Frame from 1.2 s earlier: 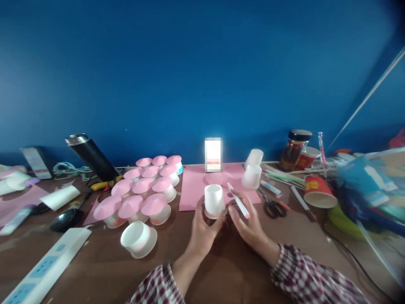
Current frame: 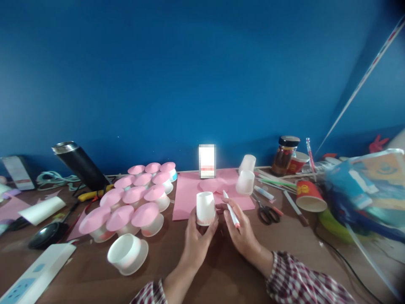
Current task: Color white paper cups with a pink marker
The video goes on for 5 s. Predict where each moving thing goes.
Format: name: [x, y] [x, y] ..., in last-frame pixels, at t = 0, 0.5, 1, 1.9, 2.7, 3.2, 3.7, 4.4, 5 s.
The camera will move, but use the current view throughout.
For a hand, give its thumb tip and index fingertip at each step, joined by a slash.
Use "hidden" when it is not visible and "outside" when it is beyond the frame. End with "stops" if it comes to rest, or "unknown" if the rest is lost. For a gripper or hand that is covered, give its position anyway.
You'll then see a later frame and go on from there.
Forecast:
white paper cup: [205, 209] [206, 208] [204, 208] [205, 208] [197, 206] [198, 206] [199, 205] [200, 206] [201, 215]
white and pink marker pen: [232, 211] [230, 210] [229, 210] [227, 209] [231, 198] [276, 183] [271, 186] stops
left hand: [217, 218]/[206, 206] [215, 220]/[205, 206] [215, 220]/[206, 207] [215, 219]/[207, 207] [206, 213]/[201, 207] [205, 214]/[201, 208] [207, 214]/[202, 208] [207, 217]/[193, 203] [209, 220]/[183, 200]
right hand: [226, 212]/[222, 199] [223, 215]/[220, 203] [222, 214]/[219, 204] [221, 218]/[219, 199] [234, 204]/[229, 200] [269, 184]/[269, 183] [266, 188]/[270, 189] [260, 188]/[266, 185] [261, 189]/[268, 184]

